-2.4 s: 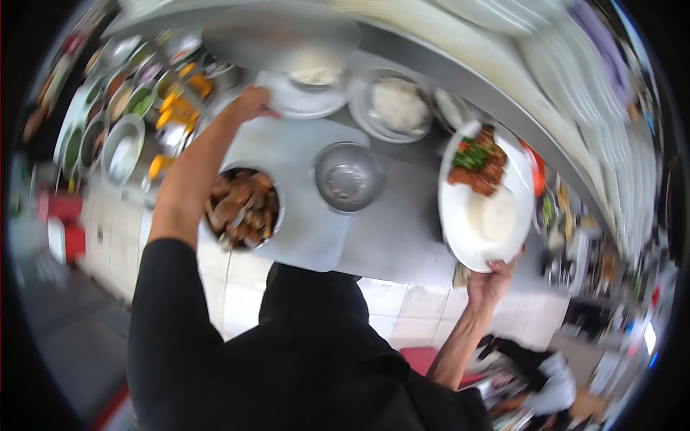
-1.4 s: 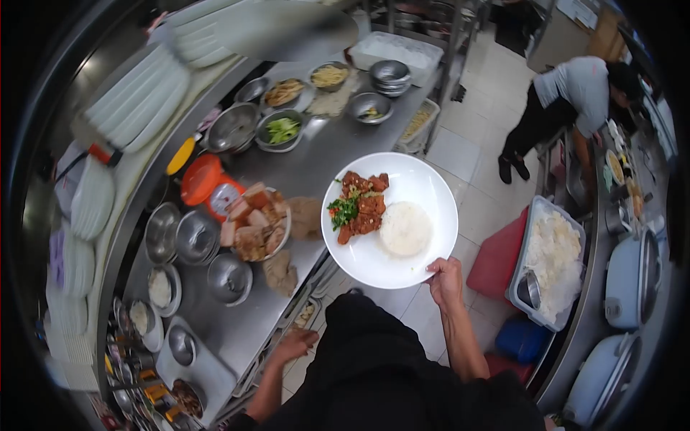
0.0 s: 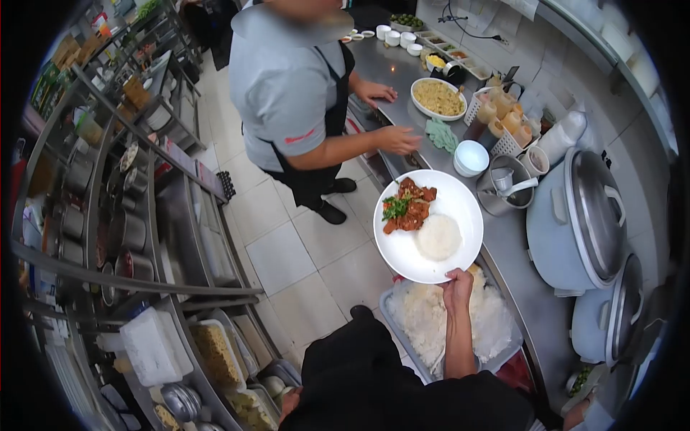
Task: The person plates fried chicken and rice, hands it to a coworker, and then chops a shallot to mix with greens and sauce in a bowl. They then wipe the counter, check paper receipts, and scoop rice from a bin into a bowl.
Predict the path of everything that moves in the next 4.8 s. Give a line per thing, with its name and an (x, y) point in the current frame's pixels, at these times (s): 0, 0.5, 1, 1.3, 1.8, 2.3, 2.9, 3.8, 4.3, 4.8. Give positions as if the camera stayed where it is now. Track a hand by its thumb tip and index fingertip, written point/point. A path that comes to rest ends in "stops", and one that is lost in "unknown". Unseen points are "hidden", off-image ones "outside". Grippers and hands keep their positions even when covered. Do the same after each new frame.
white plate of fried chicken and rice: (428, 226) (416, 186) (397, 127) (386, 103) (385, 80) hidden hidden hidden hidden hidden
left hand: (303, 382)/(307, 384) (287, 359)/(292, 363) (282, 328)/(286, 335) (281, 318)/(286, 327) (302, 342)/(297, 346) (308, 351)/(314, 356) (279, 393)/(296, 391) unknown
right hand: (450, 269)/(446, 261) (432, 226)/(429, 219) (410, 156)/(407, 154) (398, 125)/(395, 125) (369, 84)/(365, 83) (287, 108)/(290, 107) (286, 278)/(296, 277) (216, 347)/(217, 344) (206, 362)/(208, 360) (189, 374)/(190, 373)

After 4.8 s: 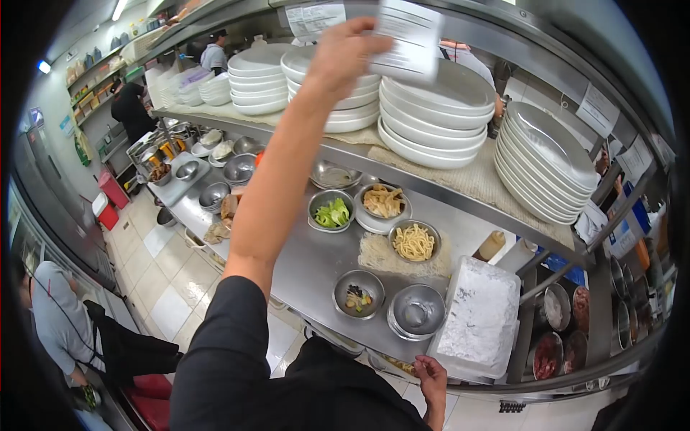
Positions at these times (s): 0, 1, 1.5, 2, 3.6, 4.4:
white paper receipt: (408, 41) (314, 29) (310, 25) (312, 30) hidden hidden
white paper receipt: (598, 111) (587, 108) (618, 150) hidden hidden hidden
left hand: (395, 39)/(392, 27) (311, 5)/(305, 13) (306, 5)/(294, 14) (289, 21)/(286, 16) unknown
right hand: (416, 360)/(417, 356) (605, 110)/(619, 141) (630, 151)/(631, 159) (640, 150)/(646, 169) unknown

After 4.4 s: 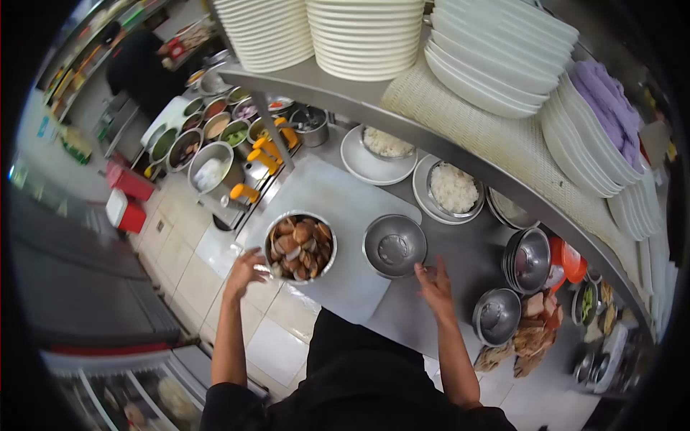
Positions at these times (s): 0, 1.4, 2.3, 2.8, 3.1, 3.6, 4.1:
small steel mixing bowl: (395, 245) (174, 175) (147, 150) (151, 138) (154, 134) (158, 141) (159, 139)
pinch of pale ginger strips: hidden hidden (213, 119) (211, 110) (251, 63) (250, 59) (250, 55)
left hand: (258, 255)/(260, 245) (161, 187)/(163, 181) (142, 170)/(142, 166) (147, 160)/(147, 157) stops
right hand: (420, 265)/(435, 253) (201, 151)/(206, 151) (214, 119)/(218, 118) (216, 105)/(213, 105) (254, 54)/(250, 61) (289, 65)/(303, 61) (239, 88)/(233, 82)

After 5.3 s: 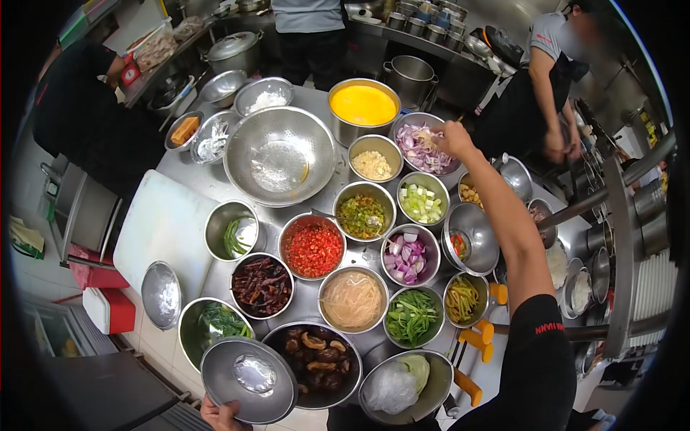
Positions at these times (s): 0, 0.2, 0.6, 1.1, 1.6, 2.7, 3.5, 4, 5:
small steel mixing bowl: (249, 379) (252, 382) (252, 386) (250, 392) (321, 426) (570, 366) stops
handful of sliced shallot: (425, 147) (425, 147) (419, 143) (446, 130) (519, 348) hidden (535, 385) stops
left hand: (234, 403)/(225, 397) (235, 406)/(228, 394) (238, 411)/(227, 392) (239, 418)/(228, 397) outside/(280, 426) (567, 373)/(563, 371) (460, 402)/(451, 398) (490, 398)/(477, 386) unknown
right hand: (432, 139)/(432, 128) (414, 144)/(417, 120) (415, 145)/(415, 127) (436, 127)/(433, 121) (512, 351)/(510, 332) (531, 384)/(542, 374) (545, 376)/(550, 370) (529, 381)/(536, 370) (538, 380)/(543, 372)

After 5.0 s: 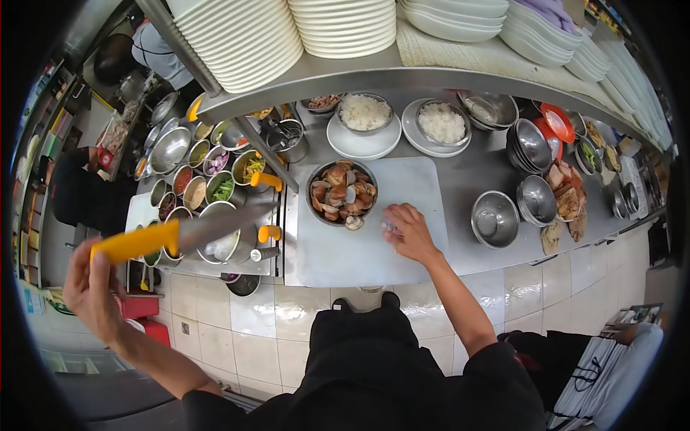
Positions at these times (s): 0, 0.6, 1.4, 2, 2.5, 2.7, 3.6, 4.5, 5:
handful of sliced shallot: (389, 230) (397, 238) (408, 242) stops
yellow-handled kitchen knife: (178, 234) (313, 313) (383, 254) (396, 251) (402, 245) (401, 257) (412, 252) (408, 247) (386, 253)
left hand: (102, 247)/(100, 236) (293, 350)/(288, 344) (380, 254)/(373, 273) (397, 253)/(382, 266) (403, 252)/(391, 265) (402, 261)/(388, 275) (415, 254)/(404, 273) (409, 251)/(398, 264) (383, 263)/(370, 274)
right hand: (392, 227)/(390, 215) (394, 241)/(398, 232) (419, 238)/(422, 229) (416, 237)/(418, 230) (418, 239)/(420, 232) (418, 238)/(421, 232) (426, 245)/(427, 239) (425, 255)/(430, 242) (393, 252)/(420, 218)

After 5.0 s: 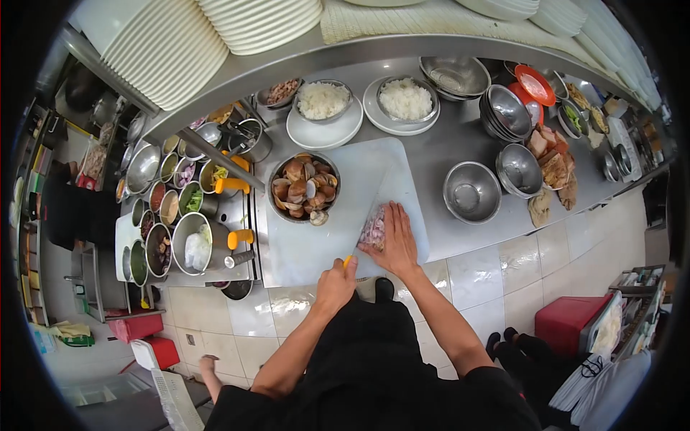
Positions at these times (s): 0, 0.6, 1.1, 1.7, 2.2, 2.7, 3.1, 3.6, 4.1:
small steel mixing bowl: (472, 192) (472, 192) (472, 192) (472, 192) (472, 192) (472, 192) (483, 188) (486, 198) (480, 186)
handful of sliced shallot: (374, 228) (370, 219) (468, 189) (466, 197) (466, 197) (466, 197) (477, 193) (482, 205) (475, 193)
yellow-handled kitchen knife: (357, 245) (352, 267) (429, 231) (325, 288) (377, 277) (294, 313) (213, 338) (190, 318) (220, 289)
left hand: (354, 256)/(343, 268) (348, 265)/(352, 290) (429, 224)/(419, 251) (313, 290)/(322, 313) (369, 274)/(370, 301) (283, 326)/(279, 343) (205, 338)/(211, 356) (183, 314)/(189, 325) (206, 289)/(210, 298)
right hand: (364, 243)/(388, 204) (364, 216)/(369, 206) (469, 178)/(471, 170) (383, 225)/(371, 207) (407, 225)/(402, 204) (470, 188)/(482, 183) (485, 205)/(484, 210) (496, 217)/(507, 215) (500, 196)/(504, 197)

